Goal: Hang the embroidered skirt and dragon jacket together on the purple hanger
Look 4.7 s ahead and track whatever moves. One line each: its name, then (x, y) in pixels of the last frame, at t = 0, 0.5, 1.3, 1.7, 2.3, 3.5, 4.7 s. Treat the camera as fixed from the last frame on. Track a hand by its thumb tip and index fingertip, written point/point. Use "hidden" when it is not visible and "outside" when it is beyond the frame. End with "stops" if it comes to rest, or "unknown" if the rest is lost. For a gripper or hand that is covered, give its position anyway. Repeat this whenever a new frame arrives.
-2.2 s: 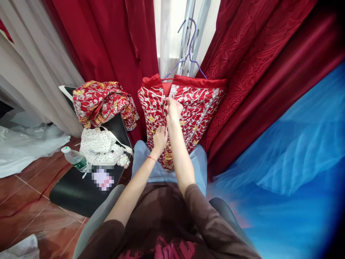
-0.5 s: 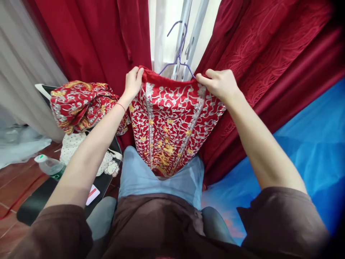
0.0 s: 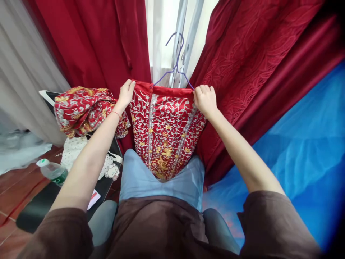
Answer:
left hand: (137, 77)/(131, 88) (136, 84)/(136, 93) (149, 117)/(150, 116) (150, 117)/(150, 119) (151, 88)/(150, 90) (150, 142)/(152, 140) (154, 141)/(152, 137)
right hand: (194, 92)/(192, 91) (146, 108)/(148, 114) (148, 111)/(147, 112) (149, 95)/(148, 99) (165, 106)/(163, 104) (153, 134)/(153, 135) (154, 144)/(152, 147)

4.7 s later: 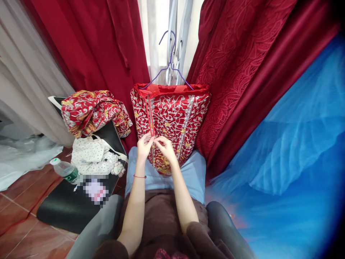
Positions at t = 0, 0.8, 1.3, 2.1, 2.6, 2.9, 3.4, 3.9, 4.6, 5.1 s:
left hand: (155, 137)/(153, 134) (148, 123)/(153, 126) (145, 114)/(149, 117) (147, 116)/(139, 113) (145, 117)/(147, 112) (145, 116)/(145, 113) (141, 120)/(143, 122) (147, 135)/(146, 135) (137, 112)/(138, 117) (137, 95)/(141, 100)
right hand: (154, 140)/(153, 143) (155, 141)/(153, 139) (155, 141)/(153, 140) (156, 141)/(154, 139) (157, 141)/(156, 140) (157, 141)/(156, 140) (161, 140)/(160, 139) (165, 138)/(165, 137) (180, 113)/(179, 119) (161, 102)/(159, 104)

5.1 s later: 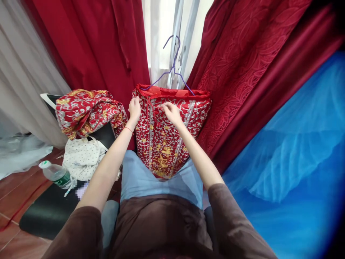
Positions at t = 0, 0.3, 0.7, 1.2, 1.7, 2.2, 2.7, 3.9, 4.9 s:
left hand: (137, 96)/(141, 102) (154, 99)/(151, 102) (146, 102)/(146, 105) (140, 97)/(140, 99) (137, 100)/(139, 100) (149, 96)/(149, 100) (151, 106)/(148, 107) (134, 94)/(135, 95) (134, 83)/(133, 78)
right hand: (163, 105)/(160, 107) (150, 104)/(149, 103) (155, 101)/(155, 104) (160, 95)/(160, 97) (150, 107)/(151, 111) (155, 94)/(152, 95) (150, 102)/(147, 102) (168, 96)/(165, 94) (201, 94)/(197, 95)

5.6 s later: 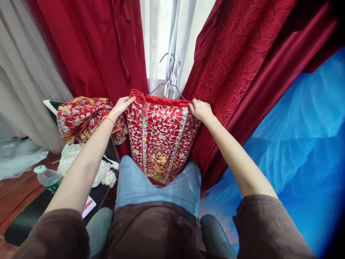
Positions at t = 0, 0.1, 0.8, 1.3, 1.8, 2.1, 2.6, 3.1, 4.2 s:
red embroidered skirt: (161, 138) (160, 138) (158, 139) (160, 140) (181, 136) (181, 136) (181, 136) (181, 136) (165, 123)
red and gold dragon jacket: (86, 119) (86, 119) (86, 119) (91, 119) (119, 131) (141, 154) (155, 144) (143, 129) (125, 116)
left hand: (137, 99)/(134, 103) (139, 109)/(133, 105) (128, 115)/(121, 106) (91, 119)/(67, 104) (130, 109)/(129, 102) (144, 119)/(144, 106) (144, 141)/(141, 129) (127, 97)/(127, 101) (139, 84)/(127, 91)
right hand: (189, 103)/(193, 103) (185, 107)/(191, 104) (184, 110)/(190, 106) (180, 112)/(188, 106) (137, 126)/(138, 106) (144, 120)/(146, 119) (162, 102)/(164, 108) (154, 116)/(162, 115) (147, 105)/(151, 109)

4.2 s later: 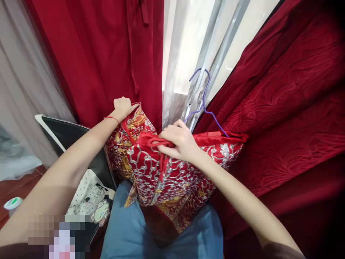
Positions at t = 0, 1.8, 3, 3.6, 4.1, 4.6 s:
red embroidered skirt: (181, 173) (175, 210) stops
red and gold dragon jacket: (125, 144) (165, 125) (182, 122) (186, 116) (176, 122) (170, 125)
left hand: (149, 101)/(134, 106) (179, 97)/(166, 99) (196, 108)/(185, 111) (188, 101)/(176, 104) (154, 115)/(155, 113) unknown
right hand: (156, 143)/(160, 145) (203, 106)/(204, 127) (187, 116)/(195, 126) (219, 109)/(213, 103) (201, 115)/(199, 119) (194, 117)/(197, 123)

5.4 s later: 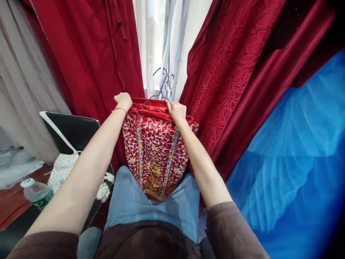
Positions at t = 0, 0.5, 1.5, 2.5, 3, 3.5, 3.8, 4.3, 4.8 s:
red and gold dragon jacket: (148, 106) (146, 103) (145, 102) (135, 103) (128, 102) (125, 110) (120, 111) (123, 111) (122, 113)
left hand: (136, 99)/(130, 99) (125, 92)/(128, 88) (121, 100)/(118, 98) unknown

